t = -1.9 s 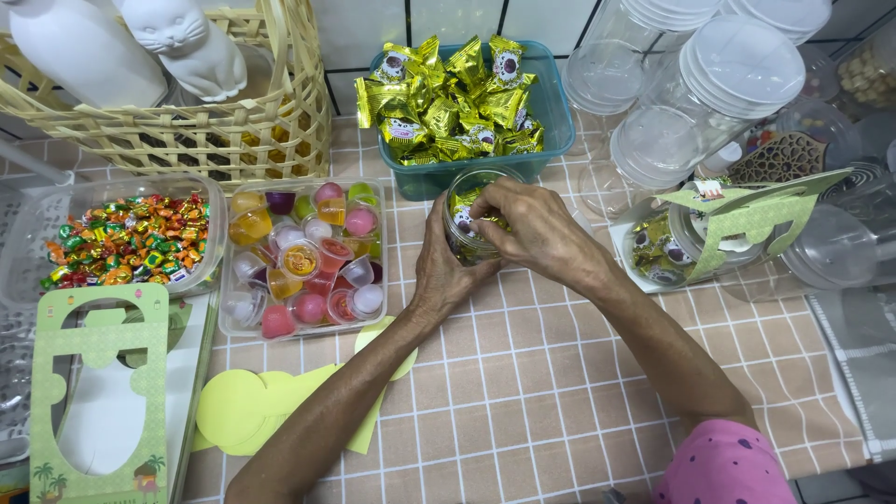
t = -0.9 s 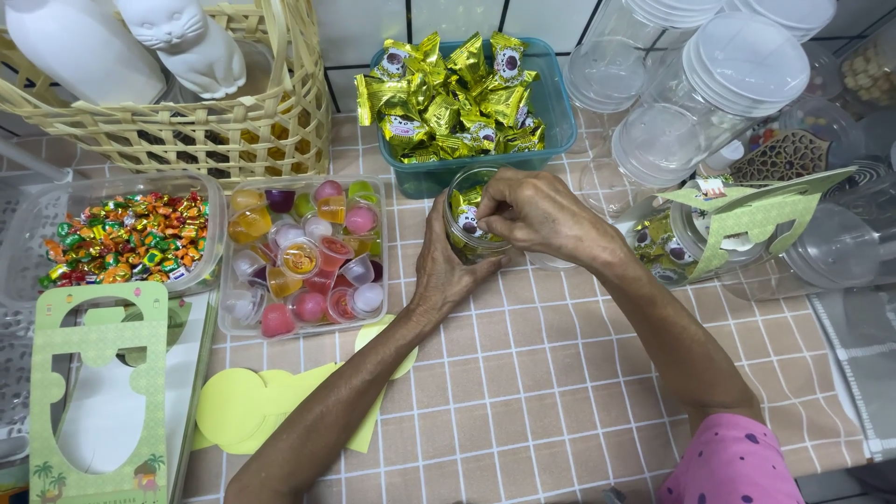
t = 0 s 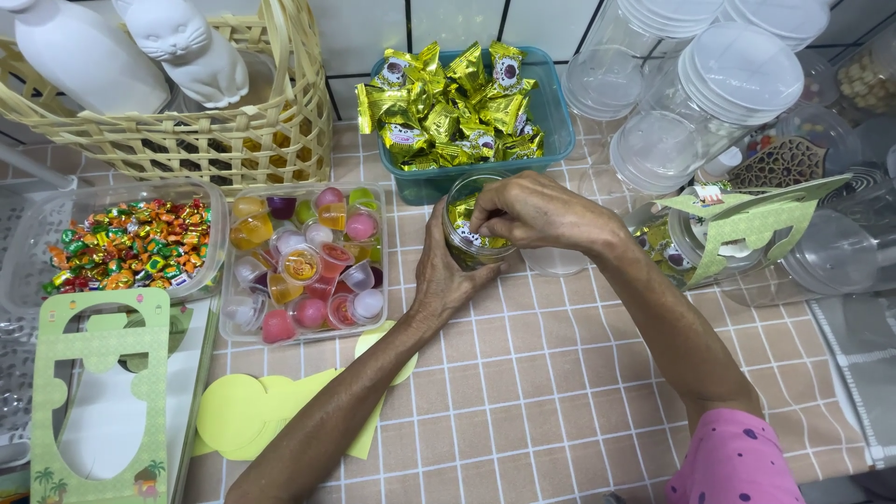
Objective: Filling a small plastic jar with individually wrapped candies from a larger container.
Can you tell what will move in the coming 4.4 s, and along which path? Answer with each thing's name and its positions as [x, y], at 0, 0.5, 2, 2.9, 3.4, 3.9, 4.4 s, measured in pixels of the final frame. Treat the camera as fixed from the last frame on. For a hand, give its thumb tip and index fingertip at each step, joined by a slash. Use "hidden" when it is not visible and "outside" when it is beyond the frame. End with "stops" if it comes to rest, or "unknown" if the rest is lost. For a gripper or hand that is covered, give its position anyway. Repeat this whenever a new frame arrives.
right hand: [479, 229]/[479, 233] [474, 232]/[455, 221] [468, 250]/[463, 235] [541, 237]/[487, 234] [511, 198]/[474, 199] [502, 216]/[471, 206] [467, 234]/[453, 209]

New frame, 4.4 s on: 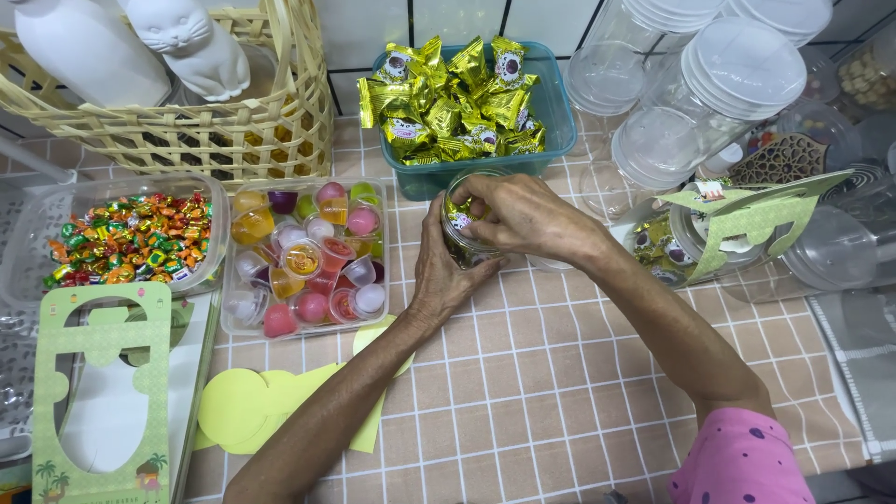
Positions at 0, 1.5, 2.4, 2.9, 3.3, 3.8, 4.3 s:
gold-wrapped candy: [381, 99] [381, 99] [380, 100] [428, 92] [431, 85] stops
right hand: [469, 228]/[455, 203] [472, 209]/[465, 207] [377, 105]/[360, 67] [456, 102]/[434, 83] [536, 88]/[516, 92] [512, 153]/[488, 106] [508, 128]/[501, 110]

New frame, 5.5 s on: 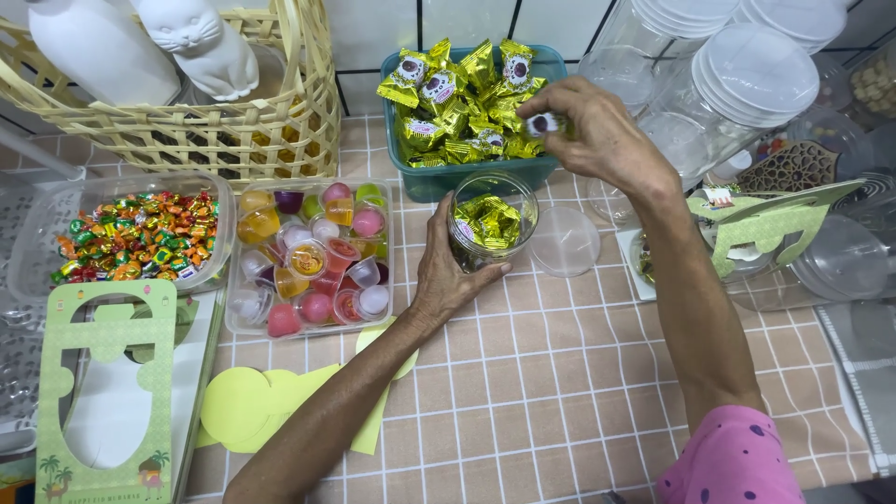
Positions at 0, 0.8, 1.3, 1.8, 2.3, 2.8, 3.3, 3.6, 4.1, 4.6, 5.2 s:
gold-wrapped candy: [545, 125] [509, 169] [500, 230] [493, 233] [495, 232] [493, 234] [507, 236] [507, 235] [513, 229] stops
right hand: [550, 138]/[524, 117] [520, 190]/[480, 145] [534, 224]/[487, 230] [519, 226]/[495, 227] [500, 230]/[494, 228] [493, 236]/[488, 232] [488, 221]/[481, 223] [488, 215]/[487, 217] [528, 192]/[528, 187] [511, 179]/[496, 185] [427, 63]/[446, 46]

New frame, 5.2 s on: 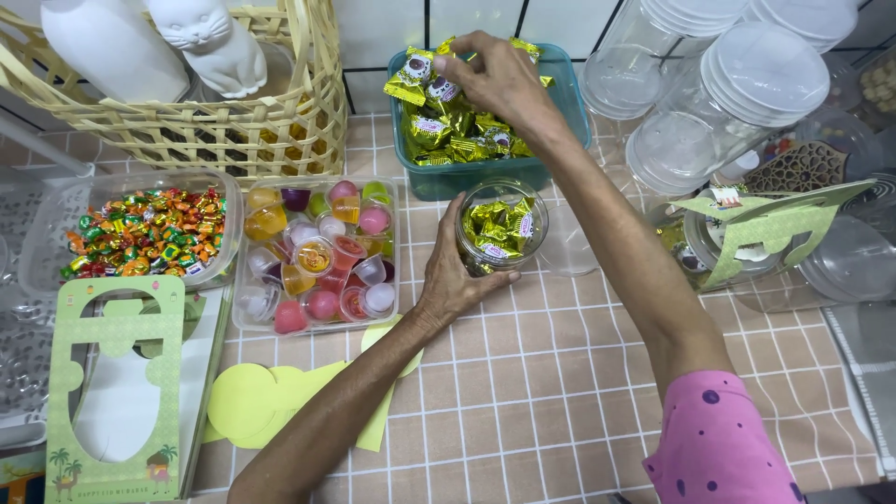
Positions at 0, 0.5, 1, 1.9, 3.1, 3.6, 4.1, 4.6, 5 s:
gold-wrapped candy: [444, 90] [475, 105] [473, 124] [519, 124] [506, 226] [495, 213] [492, 223] [485, 229] [481, 232]
right hand: [435, 62]/[453, 46] [499, 98]/[492, 86] [457, 120]/[465, 115] [520, 124]/[525, 81] [508, 218]/[500, 194] [501, 203]/[492, 178] [497, 222]/[493, 200] [498, 217]/[479, 198] [495, 231]/[480, 215]

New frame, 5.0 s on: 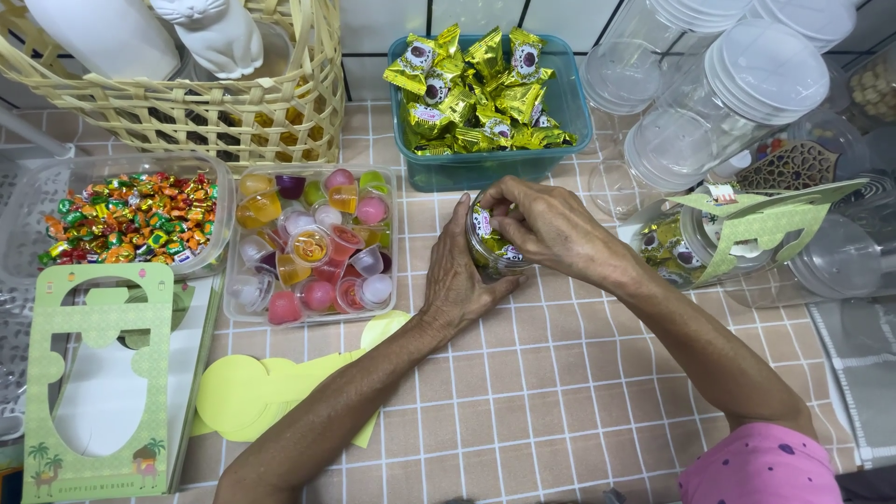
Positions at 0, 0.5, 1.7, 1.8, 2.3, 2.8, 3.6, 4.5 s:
gold-wrapped candy: [497, 130] [497, 130] [479, 135] [479, 133] [498, 126] [534, 105] [533, 194] [491, 202]
left hand: [523, 281]/[464, 193] [521, 280]/[466, 195] [523, 275]/[466, 192] [524, 275]/[466, 191] [508, 278]/[462, 193] [452, 231]/[435, 179] [514, 267]/[488, 208] [514, 268]/[494, 220]
right hand: [498, 222]/[483, 206] [486, 257]/[490, 245] [482, 136]/[474, 121] [476, 136]/[473, 119] [503, 119]/[491, 116] [561, 86]/[549, 86] [566, 171]/[543, 172] [507, 212]/[496, 207]

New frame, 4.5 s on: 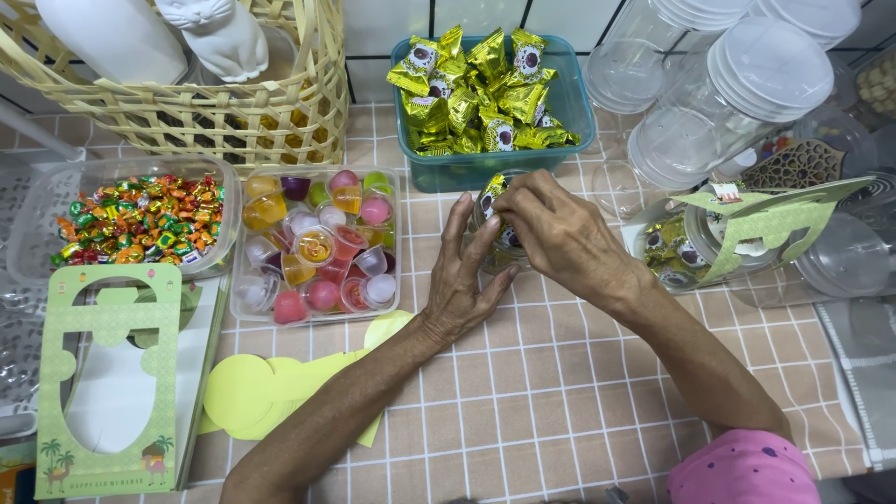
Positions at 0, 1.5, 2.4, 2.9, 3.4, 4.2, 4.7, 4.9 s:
gold-wrapped candy: [493, 200] [511, 205] [521, 199] [509, 198] [494, 179] [484, 167] [501, 179] [508, 189]
left hand: [517, 266]/[497, 218] [507, 225]/[528, 203] [522, 204]/[536, 198] [514, 210]/[520, 191] [500, 189]/[505, 164] [482, 179]/[483, 157] [510, 184]/[503, 166] [519, 193]/[514, 178]
right hand: [509, 210]/[498, 205] [533, 228]/[533, 219] [516, 252]/[526, 229] [560, 221]/[535, 202] [543, 211]/[509, 220] [515, 227]/[509, 221] [518, 228]/[519, 231] [536, 279]/[511, 248]

